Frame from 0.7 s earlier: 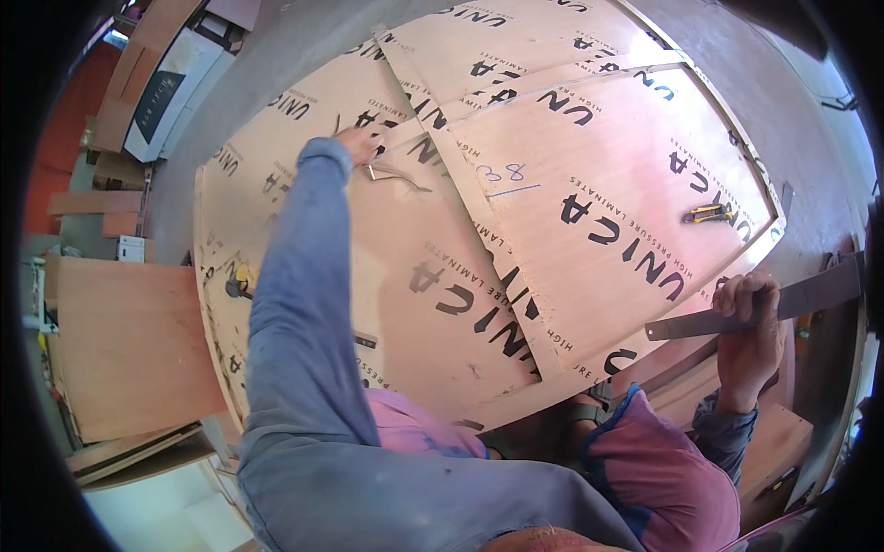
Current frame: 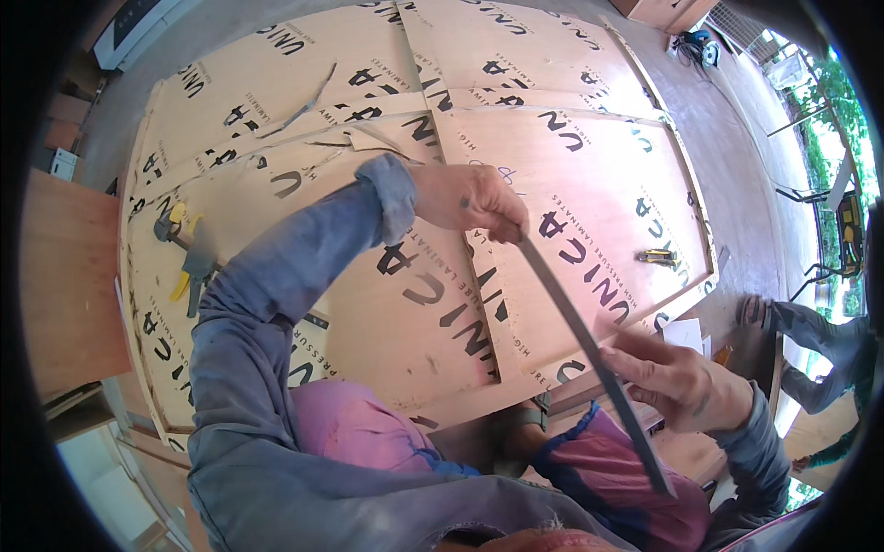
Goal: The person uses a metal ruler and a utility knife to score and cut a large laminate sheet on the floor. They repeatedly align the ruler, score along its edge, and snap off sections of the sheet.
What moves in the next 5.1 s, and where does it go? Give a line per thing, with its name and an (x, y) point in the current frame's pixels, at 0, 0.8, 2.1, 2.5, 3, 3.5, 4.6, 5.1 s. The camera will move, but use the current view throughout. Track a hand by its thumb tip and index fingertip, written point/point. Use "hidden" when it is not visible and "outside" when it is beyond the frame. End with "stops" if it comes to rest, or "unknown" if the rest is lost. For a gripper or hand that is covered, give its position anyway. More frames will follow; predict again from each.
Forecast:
long flat metal ruler: (597, 356) (529, 162) (503, 189) (499, 182) (489, 206) (502, 216) (505, 238) (502, 243)
left hand: (517, 246)/(520, 249) (437, 113)/(482, 100) (442, 124)/(465, 119) (445, 125)/(469, 119) (445, 125)/(466, 125) (442, 142)/(468, 139) (451, 156)/(474, 154) (448, 161)/(470, 158)
right hand: (634, 384)/(612, 316) (509, 152)/(502, 150) (488, 186)/(490, 169) (511, 218)/(512, 227) (497, 246)/(500, 251) (512, 260)/(515, 267) (514, 290)/(517, 294) (507, 285)/(514, 298)

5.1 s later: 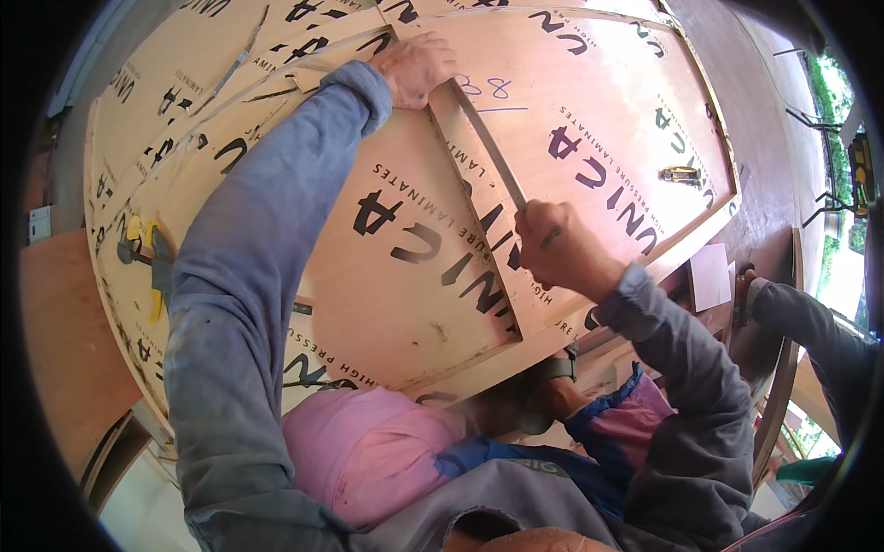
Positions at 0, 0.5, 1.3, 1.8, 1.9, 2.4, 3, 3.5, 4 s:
long flat metal ruler: (504, 172) (512, 182) (676, 211) (724, 290) (719, 290) (708, 263) (781, 262) (772, 292) (665, 265)
left hand: (421, 81)/(448, 74) (422, 89)/(455, 78) (441, 144)/(475, 123) (513, 317)/(533, 302) (508, 356)/(524, 330) (433, 391)/(438, 375) (415, 319)/(429, 279) (457, 376)/(483, 354) (620, 357)/(633, 288)
right hand: (517, 224)/(528, 239) (529, 236)/(534, 248) (678, 260)/(670, 267) (717, 317)/(697, 313) (711, 324)/(691, 321) (708, 285)/(683, 278) (795, 255)/(772, 233) (782, 263)/(772, 244) (665, 273)/(670, 252)

